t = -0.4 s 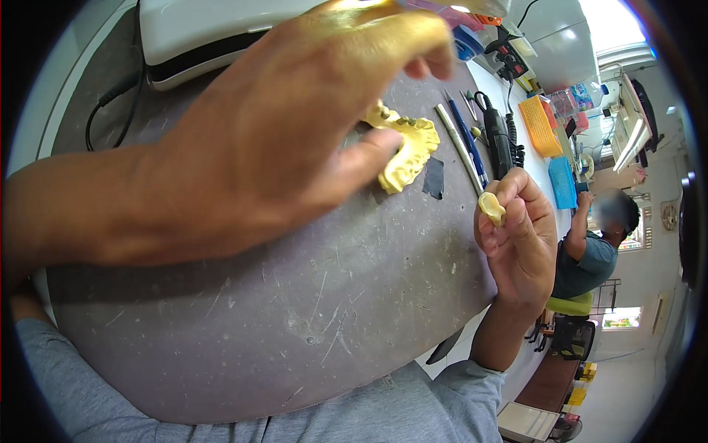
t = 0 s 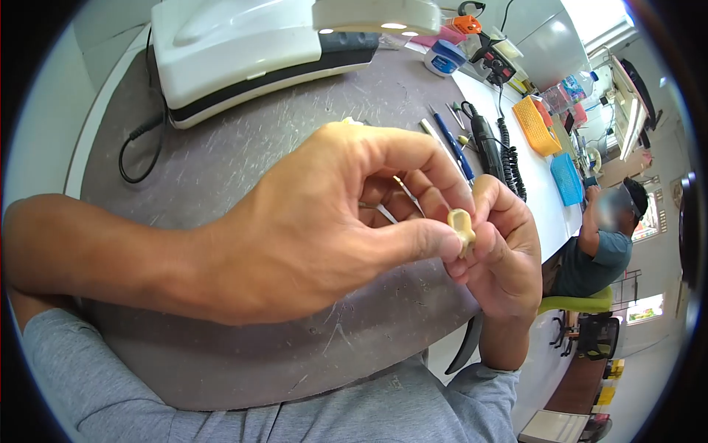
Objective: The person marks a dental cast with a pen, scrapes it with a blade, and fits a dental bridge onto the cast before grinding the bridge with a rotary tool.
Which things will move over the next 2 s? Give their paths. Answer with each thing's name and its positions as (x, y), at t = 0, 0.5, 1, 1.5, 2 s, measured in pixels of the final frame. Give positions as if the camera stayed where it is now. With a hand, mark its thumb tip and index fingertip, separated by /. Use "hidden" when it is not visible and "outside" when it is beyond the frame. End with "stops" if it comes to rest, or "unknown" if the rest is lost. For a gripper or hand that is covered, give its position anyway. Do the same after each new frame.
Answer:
small cream dental bridge: (461, 230) (434, 203) (436, 211) (429, 255) (421, 275)
black rotary tool with coiled cord: (488, 151) (488, 151) (491, 161) (598, 194) (505, 355)
left hand: (458, 254)/(462, 220) (442, 184)/(441, 186) (446, 200)/(445, 195) (433, 272)/(435, 247) (409, 294)/(406, 274)
right hand: (491, 229)/(471, 219) (507, 165)/(521, 180) (490, 181)/(511, 203) (577, 202)/(554, 200) (443, 324)/(480, 296)

